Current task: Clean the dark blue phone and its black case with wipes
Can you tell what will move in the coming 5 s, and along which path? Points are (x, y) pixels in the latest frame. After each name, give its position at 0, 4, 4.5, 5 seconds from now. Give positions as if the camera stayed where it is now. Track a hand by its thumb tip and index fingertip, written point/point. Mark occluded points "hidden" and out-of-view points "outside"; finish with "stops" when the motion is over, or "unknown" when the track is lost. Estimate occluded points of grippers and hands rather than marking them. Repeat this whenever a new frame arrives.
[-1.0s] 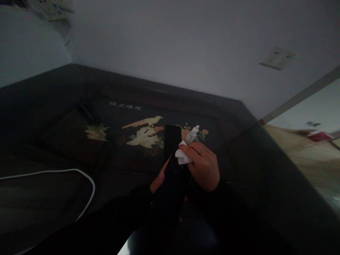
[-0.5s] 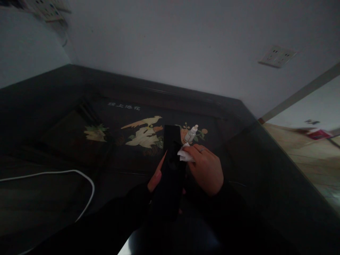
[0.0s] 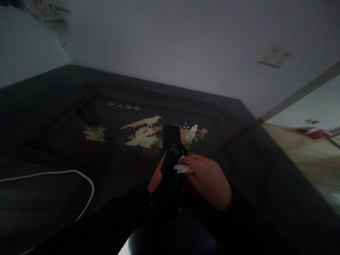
white wipe: (183, 166) (184, 158) (187, 153) (188, 156)
left hand: (161, 171)/(168, 152) (163, 173)/(175, 158) unknown
right hand: (190, 166)/(181, 165) (187, 159)/(179, 156) (189, 153)/(183, 151) (192, 158)/(185, 157)

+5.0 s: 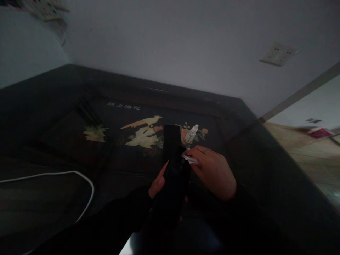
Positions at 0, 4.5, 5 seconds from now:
white wipe: (189, 157) (182, 166) (188, 167)
right hand: (193, 159)/(186, 158) (184, 164)/(176, 163) (191, 168)/(183, 170)

